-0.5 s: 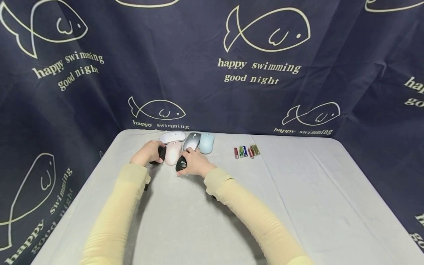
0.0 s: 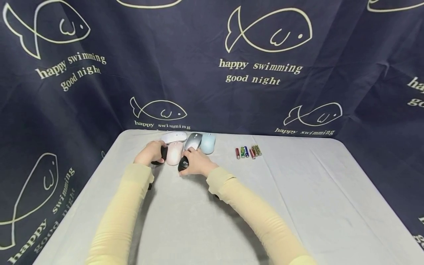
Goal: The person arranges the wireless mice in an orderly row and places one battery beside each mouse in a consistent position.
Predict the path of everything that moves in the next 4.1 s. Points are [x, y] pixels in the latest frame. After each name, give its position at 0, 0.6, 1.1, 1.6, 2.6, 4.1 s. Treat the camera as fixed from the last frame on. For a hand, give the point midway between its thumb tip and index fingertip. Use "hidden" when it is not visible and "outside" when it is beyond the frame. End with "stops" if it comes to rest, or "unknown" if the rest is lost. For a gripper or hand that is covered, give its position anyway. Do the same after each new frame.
glossy black mouse: [186, 163] [188, 160] [192, 161] [195, 169] [200, 176] [201, 175]
right hand: [185, 166] [187, 163] [191, 164] [193, 172] [198, 181] [198, 173]

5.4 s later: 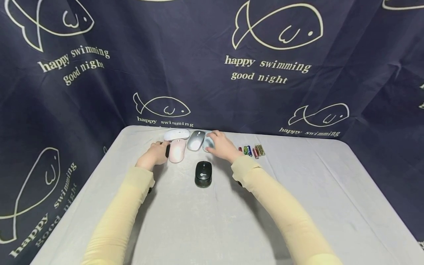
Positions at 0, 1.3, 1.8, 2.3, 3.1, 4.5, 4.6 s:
light blue mouse: [209, 142] [209, 141] [209, 142] [209, 142] [211, 144] [219, 143] [220, 143]
right hand: [210, 142] [209, 142] [209, 142] [210, 143] [210, 145] [218, 144] [219, 144]

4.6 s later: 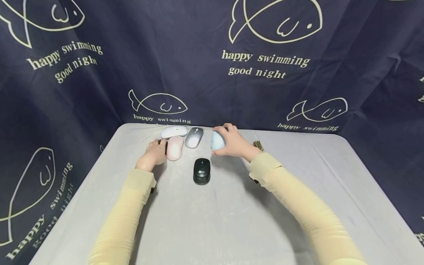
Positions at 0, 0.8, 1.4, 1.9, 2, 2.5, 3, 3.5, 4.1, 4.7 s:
light blue mouse: [218, 141] [226, 152] [232, 165] [235, 169] [235, 170] [234, 171] [234, 172] [234, 173] [235, 173] [232, 175]
right hand: [216, 141] [224, 152] [231, 165] [233, 170] [233, 170] [233, 172] [234, 174] [234, 175] [234, 175] [232, 169]

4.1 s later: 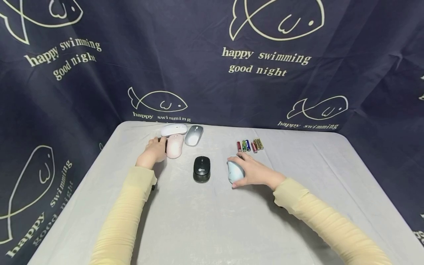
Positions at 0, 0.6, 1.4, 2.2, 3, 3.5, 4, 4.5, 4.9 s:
right hand: [234, 174] [232, 167] [220, 151] [207, 138] [199, 131] [197, 129] [195, 130] [194, 132] [191, 134]

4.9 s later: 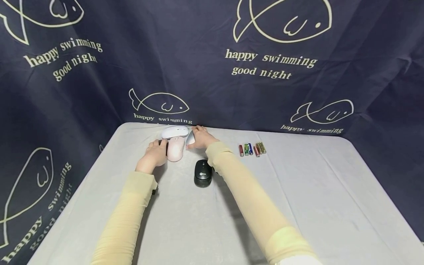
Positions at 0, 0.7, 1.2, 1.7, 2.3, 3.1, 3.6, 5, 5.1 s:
silver-gray mouse: [191, 138] [192, 139] [196, 140] [200, 140] [205, 138] [215, 137] [223, 142] [251, 161] [253, 163]
right hand: [193, 137] [193, 139] [197, 140] [200, 142] [204, 138] [215, 137] [222, 142] [249, 162] [251, 163]

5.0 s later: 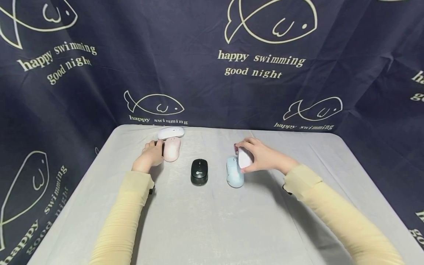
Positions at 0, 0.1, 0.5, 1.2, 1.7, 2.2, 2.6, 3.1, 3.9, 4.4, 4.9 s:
silver-gray mouse: [244, 158] [246, 160] [252, 164] [261, 169] [265, 172] stops
right hand: [243, 159] [245, 161] [251, 164] [259, 170] [264, 173] [264, 175] [264, 175] [265, 174] [267, 161] [266, 164] [266, 165]

